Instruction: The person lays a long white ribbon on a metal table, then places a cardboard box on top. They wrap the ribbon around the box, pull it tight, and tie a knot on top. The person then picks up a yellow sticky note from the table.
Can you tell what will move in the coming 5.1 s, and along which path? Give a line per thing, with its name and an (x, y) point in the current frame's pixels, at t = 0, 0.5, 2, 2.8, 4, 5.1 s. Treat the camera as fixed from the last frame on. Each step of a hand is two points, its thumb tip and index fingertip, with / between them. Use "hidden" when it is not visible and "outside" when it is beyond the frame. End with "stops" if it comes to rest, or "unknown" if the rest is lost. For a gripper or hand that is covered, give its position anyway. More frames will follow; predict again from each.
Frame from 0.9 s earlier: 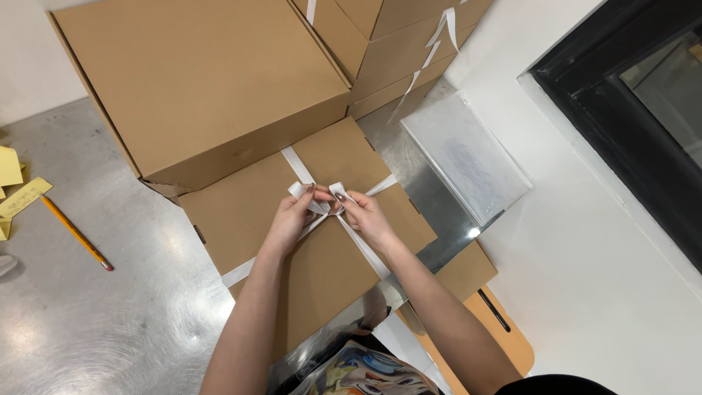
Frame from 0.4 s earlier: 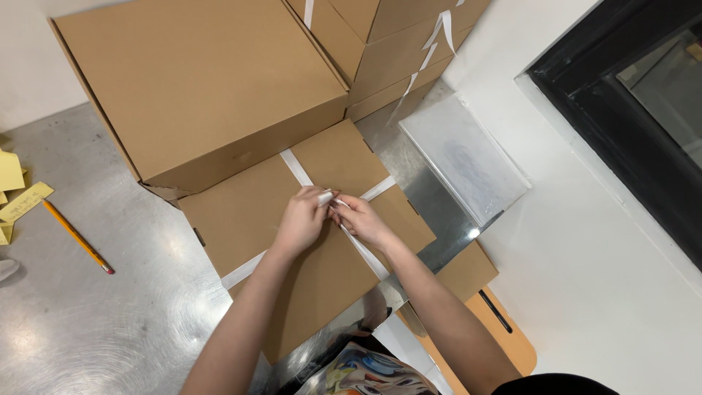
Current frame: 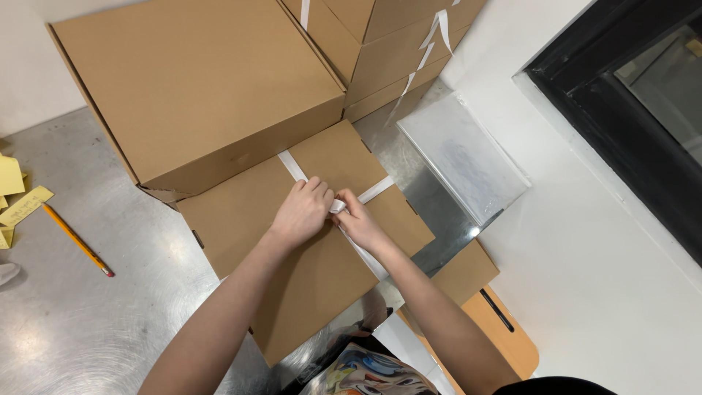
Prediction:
left hand: (327, 201)/(323, 203) (328, 210)/(321, 216) (321, 219)/(325, 217) (328, 219)/(328, 222) (320, 224)/(328, 227) (303, 229)/(304, 232)
right hand: (333, 208)/(330, 204) (335, 207)/(337, 197) (332, 208)/(331, 209) (329, 201)/(321, 195) (341, 220)/(340, 226) (360, 222)/(362, 229)

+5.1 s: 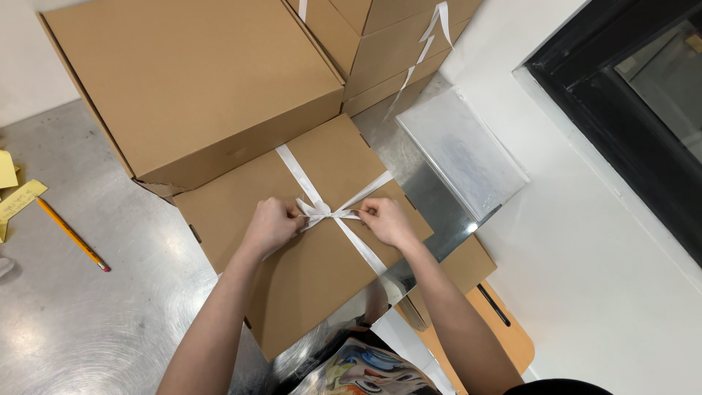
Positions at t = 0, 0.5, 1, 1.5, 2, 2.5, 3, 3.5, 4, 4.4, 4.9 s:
long white ribbon: (330, 214) (330, 214) (329, 211) (327, 211) (216, 172) stops
yellow sticky note: (7, 170) (7, 170) (7, 170) (7, 170) (7, 170) (7, 170) (7, 170) (7, 170) outside outside outside
left hand: (302, 223)/(303, 226) (299, 224)/(300, 225) (310, 230)/(297, 199) (330, 239)/(321, 212) (275, 254)/(263, 230) (113, 326)/(81, 325) (73, 309)/(22, 313) (60, 303)/(0, 309) (53, 309)/outside (57, 311)/(1, 315) outside
right hand: (359, 217)/(361, 224) (364, 213)/(365, 218) (340, 208)/(339, 188) (335, 201)/(336, 198) (326, 182)/(324, 178) (126, 268)/(121, 263) (65, 236)/(78, 217) outside/(11, 143) (1, 149)/(11, 152) (0, 147)/(6, 151) outside

